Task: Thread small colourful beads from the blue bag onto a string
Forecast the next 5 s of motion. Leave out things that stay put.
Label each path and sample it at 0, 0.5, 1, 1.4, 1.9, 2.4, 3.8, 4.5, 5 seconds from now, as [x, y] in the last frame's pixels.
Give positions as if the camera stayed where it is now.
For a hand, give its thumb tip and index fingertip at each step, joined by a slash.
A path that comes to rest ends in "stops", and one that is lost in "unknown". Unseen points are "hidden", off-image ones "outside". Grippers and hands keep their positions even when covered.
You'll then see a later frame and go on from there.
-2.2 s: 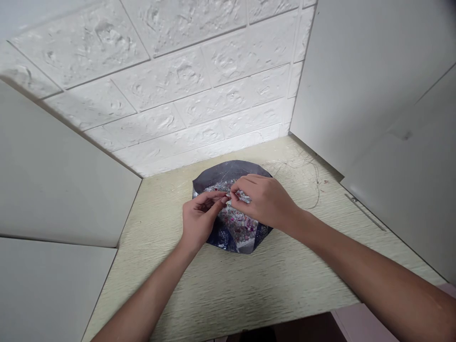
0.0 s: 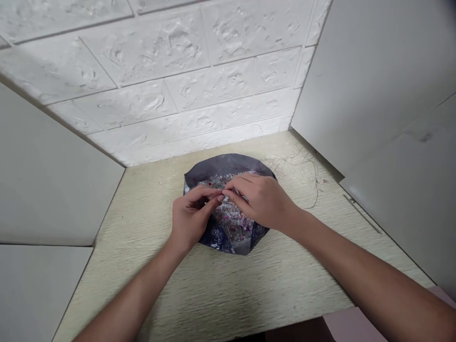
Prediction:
thin beading string: [302, 162] [295, 159] [286, 154] [277, 150] [277, 152] [275, 153] [269, 157] stops
left hand: [223, 198]/[222, 197] [223, 201]/[221, 192] [218, 198]/[221, 200] [190, 194]/[192, 200] [211, 202]/[216, 197] [227, 211]/[228, 208] [214, 195]/[218, 193] [215, 198]/[219, 196] [216, 200]/[220, 198]
right hand: [227, 192]/[228, 195] [225, 196]/[227, 198] [224, 194]/[227, 195] [229, 188]/[227, 188] [223, 208]/[209, 187] [230, 188]/[226, 190] [228, 195]/[221, 192] stops

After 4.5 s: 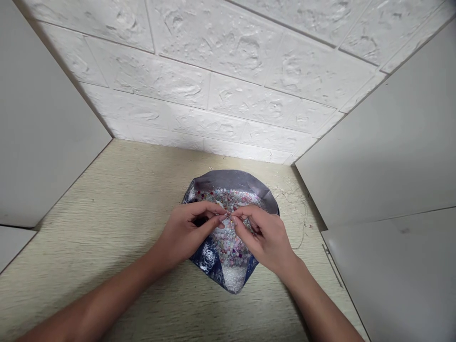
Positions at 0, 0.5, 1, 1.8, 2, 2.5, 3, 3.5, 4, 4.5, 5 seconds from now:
thin beading string: [296, 200] [294, 200] [295, 199] [309, 206] [312, 210] [315, 209] [305, 205] [293, 204] stops
left hand: [224, 218]/[225, 215] [223, 219]/[227, 218] [223, 220]/[228, 210] [215, 215]/[218, 219] [211, 219]/[213, 222] [218, 218]/[225, 220] [220, 218]/[228, 218] [229, 247]/[231, 233] [225, 225]/[233, 225] [226, 222]/[234, 222] [230, 227]/[233, 225]
right hand: [237, 223]/[232, 216] [236, 222]/[231, 217] [231, 224]/[231, 223] [233, 221]/[231, 220] [239, 217]/[235, 214] [256, 219]/[241, 188] [235, 222]/[228, 221] [240, 221]/[237, 223] [242, 223]/[238, 223] [238, 226]/[234, 226] [238, 226]/[235, 225]

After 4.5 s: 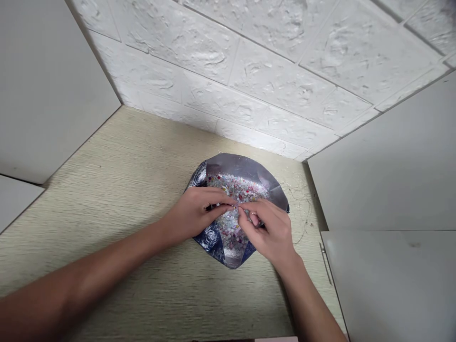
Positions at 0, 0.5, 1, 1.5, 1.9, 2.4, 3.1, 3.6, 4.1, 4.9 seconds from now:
thin beading string: [301, 199] [301, 198] [301, 198] [301, 198] [301, 199] [301, 200] [313, 207] [315, 213] [314, 206] [315, 197]
small bead: [234, 204] [236, 208] [236, 208] [236, 213] [236, 214] [235, 212] hidden hidden hidden hidden
left hand: [232, 207]/[239, 208] [236, 213]/[238, 211] [236, 211]/[236, 210] [235, 216]/[236, 214] [234, 219]/[237, 217] [234, 218]/[234, 218] [236, 222]/[230, 225] [233, 211]/[227, 214] [229, 190]/[223, 194] [225, 176]/[225, 178]
right hand: [243, 212]/[239, 212] [243, 213]/[240, 212] [243, 214]/[241, 213] [245, 215]/[245, 219] [243, 216]/[243, 223] [239, 215]/[242, 226] [240, 218]/[243, 231] [236, 202]/[243, 214] [235, 182]/[238, 192] [233, 168]/[233, 177]

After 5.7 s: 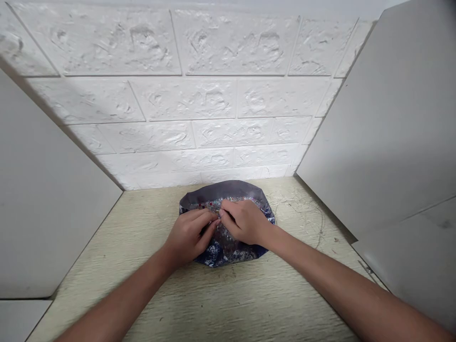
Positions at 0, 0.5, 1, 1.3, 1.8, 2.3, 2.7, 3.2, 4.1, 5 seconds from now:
blue patterned bag of beads: [225, 223] [225, 223] [225, 223] [225, 223] [225, 223] [225, 223] [225, 223] [225, 223] [230, 231] [230, 261]
left hand: [217, 223]/[219, 226] [215, 220]/[219, 222] [200, 221]/[203, 227] [198, 224]/[205, 226] [212, 216]/[217, 215] [213, 215]/[216, 215] [214, 217]/[214, 222] [219, 223]/[216, 223] [210, 236]/[213, 235] [200, 266]/[202, 268]
right hand: [222, 213]/[227, 220] [220, 211]/[222, 216] [222, 207]/[221, 208] [224, 206]/[224, 207] [224, 218]/[210, 201] [219, 211]/[212, 210] [220, 211]/[212, 210] [224, 205]/[216, 203] [233, 217]/[232, 221] [252, 271]/[257, 275]

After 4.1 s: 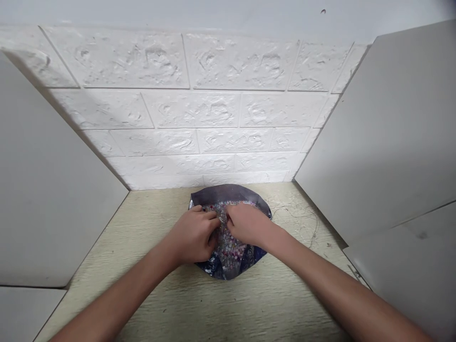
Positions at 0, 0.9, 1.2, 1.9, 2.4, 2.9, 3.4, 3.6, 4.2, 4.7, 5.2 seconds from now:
blue patterned bag of beads: [229, 233] [229, 260] [229, 262] [228, 258] stops
thin beading string: [301, 214] [301, 213] [301, 214] [300, 214] [300, 214] [298, 214] [298, 208] [299, 205] stops
small bead: hidden hidden hidden hidden hidden hidden [225, 224] [225, 220] [224, 216] stops
left hand: [211, 237]/[214, 236] [201, 264]/[203, 266] [206, 256]/[206, 258] [220, 238]/[221, 238] [225, 236]/[226, 228] [223, 232]/[225, 233] [225, 227]/[223, 228] [223, 222]/[224, 223] [223, 217]/[223, 219] [221, 214]/[220, 216] [220, 214]/[219, 217]
right hand: [232, 220]/[231, 224] [249, 270]/[252, 274] [238, 234]/[236, 239] [230, 222]/[226, 225] [229, 215]/[228, 221] [231, 222]/[228, 224] [231, 220]/[229, 224] [233, 217]/[228, 221] [235, 215]/[226, 220] [229, 213]/[228, 215] [228, 215]/[228, 219]

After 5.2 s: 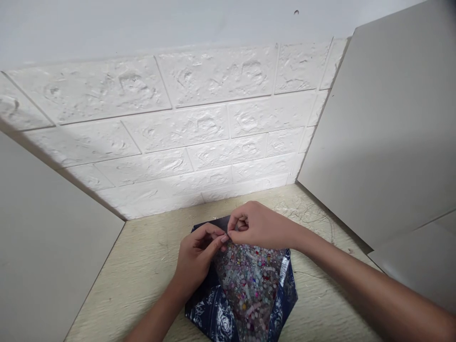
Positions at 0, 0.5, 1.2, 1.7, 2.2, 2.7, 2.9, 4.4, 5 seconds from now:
left hand: [226, 237]/[225, 241] [226, 237]/[225, 241] [228, 239]/[227, 241] [229, 240]/[225, 245] [201, 241]/[204, 247] [218, 246]/[223, 247] [219, 244]/[223, 246] [237, 270]/[236, 268] [237, 264]/[240, 265]
right hand: [234, 238]/[235, 242] [234, 237]/[234, 241] [229, 236]/[241, 248] [231, 236]/[233, 244] [241, 254]/[242, 250] [236, 241]/[223, 232] [235, 236]/[233, 234] [229, 226]/[232, 235] [229, 229]/[233, 238]

